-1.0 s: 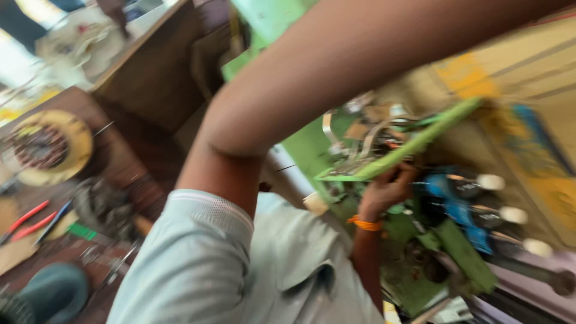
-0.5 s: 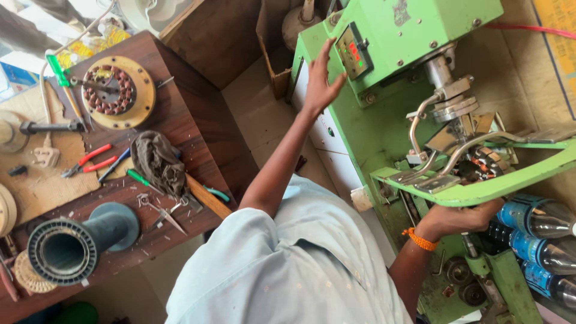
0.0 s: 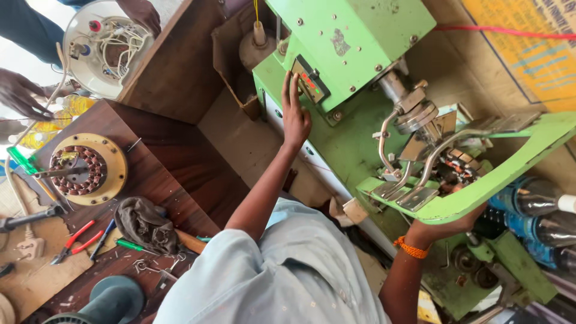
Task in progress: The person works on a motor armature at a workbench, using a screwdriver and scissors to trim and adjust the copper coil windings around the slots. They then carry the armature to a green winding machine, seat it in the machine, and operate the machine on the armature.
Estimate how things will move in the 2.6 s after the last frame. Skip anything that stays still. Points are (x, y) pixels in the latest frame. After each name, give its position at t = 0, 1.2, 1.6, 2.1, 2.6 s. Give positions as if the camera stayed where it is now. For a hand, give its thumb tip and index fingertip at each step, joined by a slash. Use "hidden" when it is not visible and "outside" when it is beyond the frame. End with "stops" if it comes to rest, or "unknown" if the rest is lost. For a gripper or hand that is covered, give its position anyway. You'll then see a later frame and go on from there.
right hand: (458, 187)/(480, 184) (462, 192)/(469, 189) (463, 194)/(474, 189) stops

